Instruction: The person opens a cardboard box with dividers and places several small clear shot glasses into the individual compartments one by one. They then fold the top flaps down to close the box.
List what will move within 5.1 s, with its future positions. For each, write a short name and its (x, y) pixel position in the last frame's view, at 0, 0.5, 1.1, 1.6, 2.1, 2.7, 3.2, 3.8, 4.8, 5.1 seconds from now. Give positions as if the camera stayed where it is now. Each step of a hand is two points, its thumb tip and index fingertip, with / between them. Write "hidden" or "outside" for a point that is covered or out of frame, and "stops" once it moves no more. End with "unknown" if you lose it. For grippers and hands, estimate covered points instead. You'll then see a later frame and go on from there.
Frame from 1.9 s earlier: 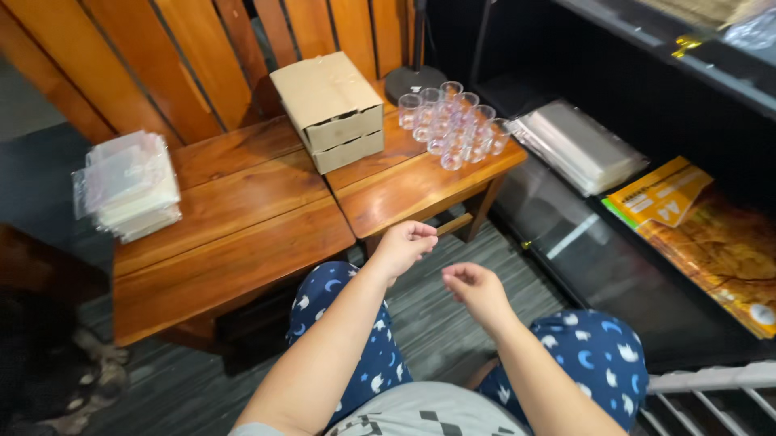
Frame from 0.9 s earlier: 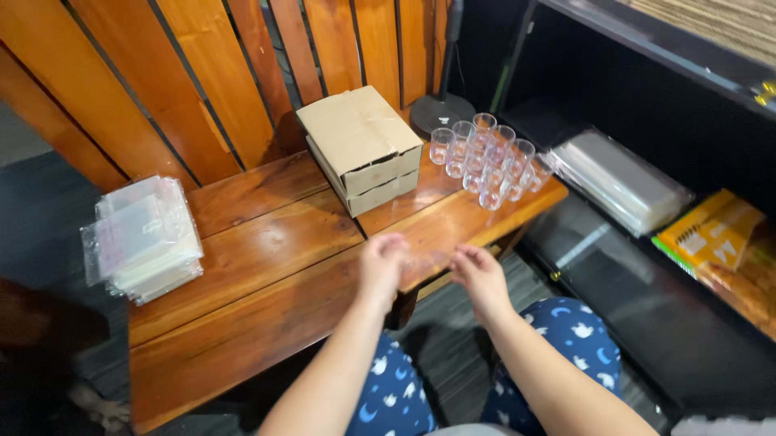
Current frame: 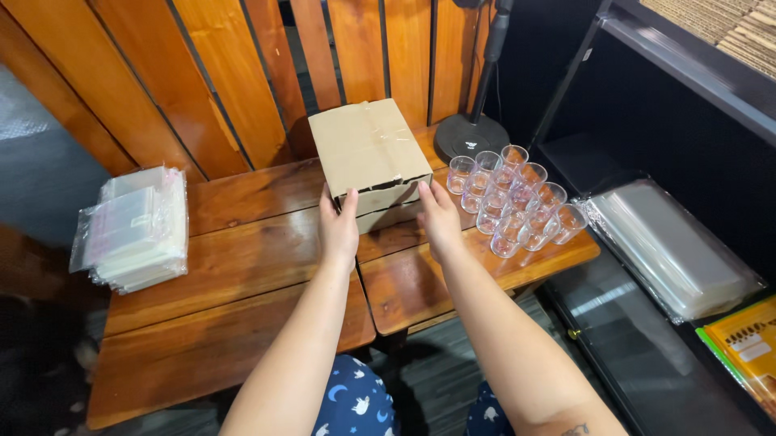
cardboard box with dividers: (370, 155) (366, 145) (397, 206) (415, 262) (406, 261) (406, 246) (410, 245) (413, 246) (407, 241) (406, 242)
left hand: (356, 181)/(325, 179) (346, 175)/(321, 169) (387, 275)/(353, 255) (358, 309)/(349, 273) (334, 257)/(342, 228) (337, 232)/(326, 219) (352, 263)/(345, 233) (362, 215)/(354, 209) (416, 240)/(407, 215) (414, 242)/(406, 219)
right hand: (421, 183)/(429, 179) (421, 180)/(423, 169) (469, 244)/(462, 249) (429, 347)/(449, 314) (368, 328)/(387, 328) (417, 298)/(419, 299) (460, 269)/(478, 252) (462, 271)/(478, 254) stops

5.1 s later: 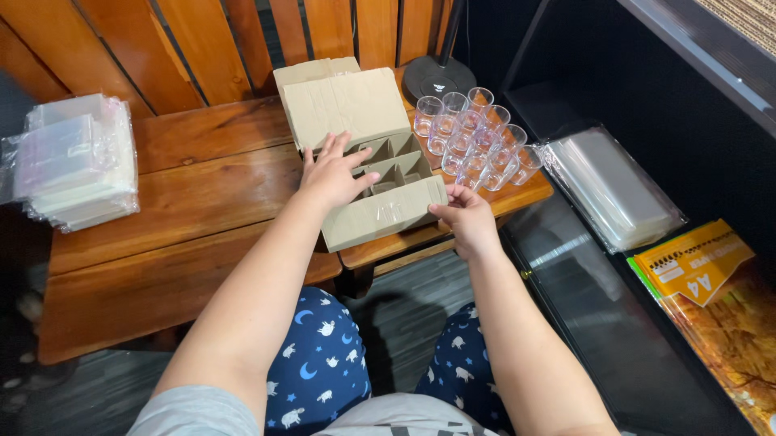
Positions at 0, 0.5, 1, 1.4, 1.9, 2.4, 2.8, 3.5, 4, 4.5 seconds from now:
clear shot glass: (470, 174) (470, 174) (470, 174) (470, 174) (470, 174) (475, 170) (472, 170) (439, 172) (427, 192) (423, 195)
left hand: (377, 174)/(369, 152) (381, 171)/(366, 150) (379, 169)/(362, 142) (377, 159)/(360, 142) (474, 176)/(467, 149) (474, 189)/(466, 166) (475, 190)/(468, 166) (417, 206)/(425, 162) (416, 226)/(410, 184) (423, 233)/(407, 194)
right hand: (425, 209)/(437, 191) (448, 240)/(452, 236) (441, 275)/(441, 268) (443, 260)/(449, 250) (480, 191)/(501, 183) (469, 188)/(489, 175) (468, 186)/(486, 175) (438, 192)/(463, 158) (429, 208)/(445, 178) (426, 209)/(441, 180)

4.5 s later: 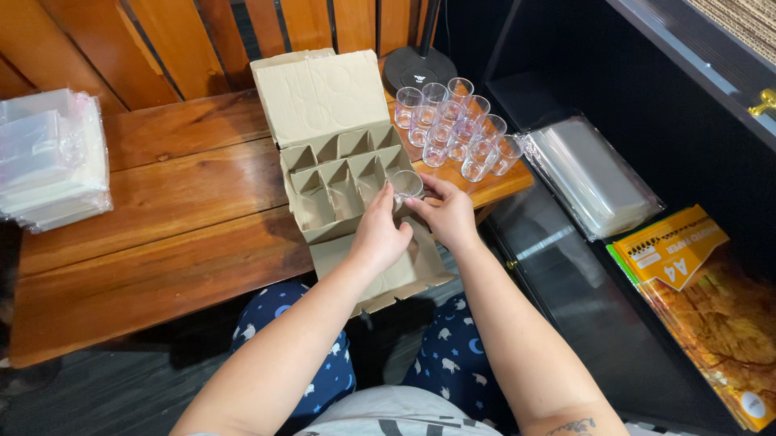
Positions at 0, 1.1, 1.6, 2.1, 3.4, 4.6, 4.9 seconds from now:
clear shot glass: (478, 161) (478, 161) (478, 159) (480, 160) (446, 177) (381, 199) (380, 200)
left hand: (404, 226)/(388, 187) (481, 199)/(471, 170) (485, 176)/(473, 164) (480, 179)/(467, 157) (464, 210)/(435, 177) (394, 223)/(396, 217) (392, 224)/(395, 218)
right hand: (407, 202)/(422, 173) (473, 181)/(487, 173) (479, 173)/(499, 167) (473, 175)/(495, 166) (446, 193)/(466, 167) (386, 217)/(381, 182) (385, 215)/(382, 182)

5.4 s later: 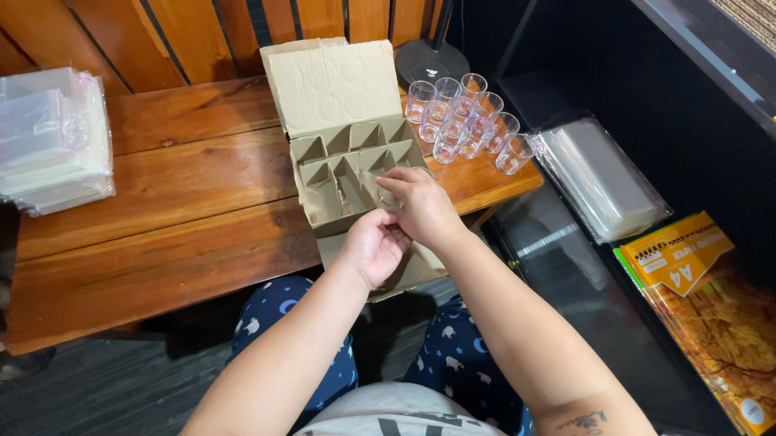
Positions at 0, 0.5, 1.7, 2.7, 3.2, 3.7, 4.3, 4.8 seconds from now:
left hand: (395, 216)/(400, 212) (395, 214)/(399, 212) (381, 153)/(365, 158) (395, 151)/(359, 140) (493, 177)/(484, 156) (516, 165)/(497, 143) (514, 168)/(504, 145) (525, 180)/(508, 149)
right hand: (394, 213)/(380, 183) (394, 212)/(381, 185) (430, 167)/(428, 153) (449, 167)/(444, 155) (523, 173)/(526, 167) (503, 166)/(532, 151) stops

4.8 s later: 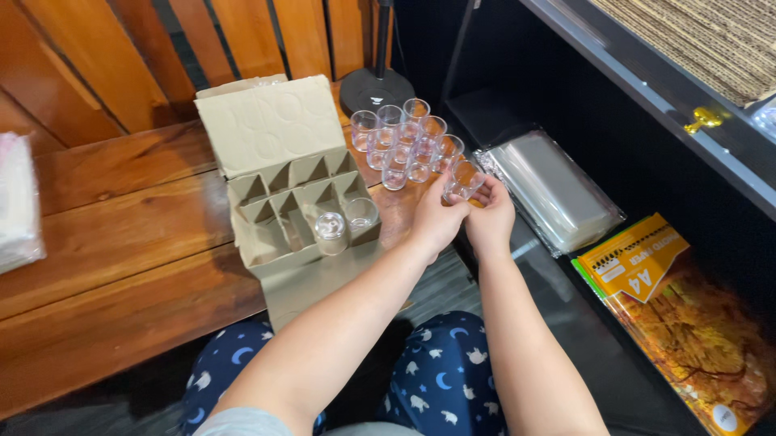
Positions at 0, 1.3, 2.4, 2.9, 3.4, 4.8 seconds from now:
clear shot glass: (462, 183) (300, 227) (295, 237) stops
left hand: (467, 204)/(450, 173) (273, 240)/(285, 235) (278, 239)/(279, 224) (308, 219)/(303, 204) (394, 175)/(393, 167) (386, 193)/(389, 170)
right hand: (448, 194)/(476, 173) (282, 252)/(307, 209) (295, 262)/(299, 232) (345, 231)/(348, 215) (407, 188)/(425, 172) (384, 194)/(405, 180)

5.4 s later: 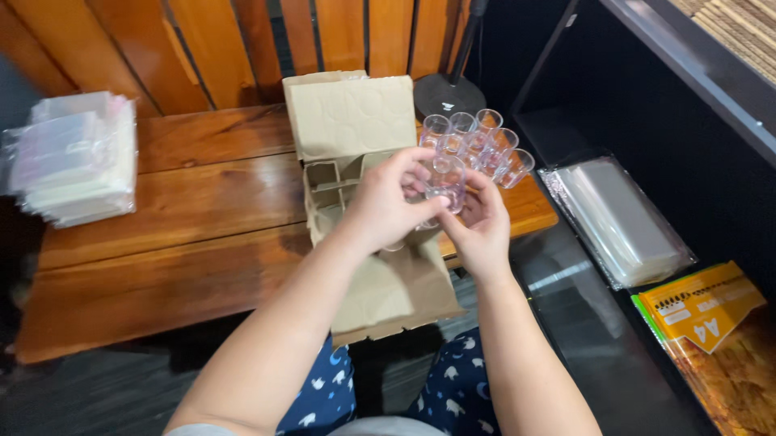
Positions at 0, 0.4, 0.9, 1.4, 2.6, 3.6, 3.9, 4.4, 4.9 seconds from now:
clear shot glass: (445, 184) (356, 213) (327, 225) (314, 235) (317, 239) (319, 239) (319, 239) hidden hidden
left hand: (442, 203)/(430, 157) (348, 232)/(339, 174) (325, 250)/(321, 210) (322, 251)/(310, 226) (311, 262)/(309, 222) (340, 379)/(329, 333) (331, 346)/(328, 329) (318, 215)/(325, 204) (346, 229)/(330, 206)
right hand: (430, 207)/(461, 171) (357, 236)/(369, 190) (338, 238)/(336, 195) (316, 240)/(305, 216) (307, 256)/(310, 231) (458, 338)/(448, 292) (442, 309)/(443, 286) (394, 228)/(409, 195) (392, 226)/(406, 202)

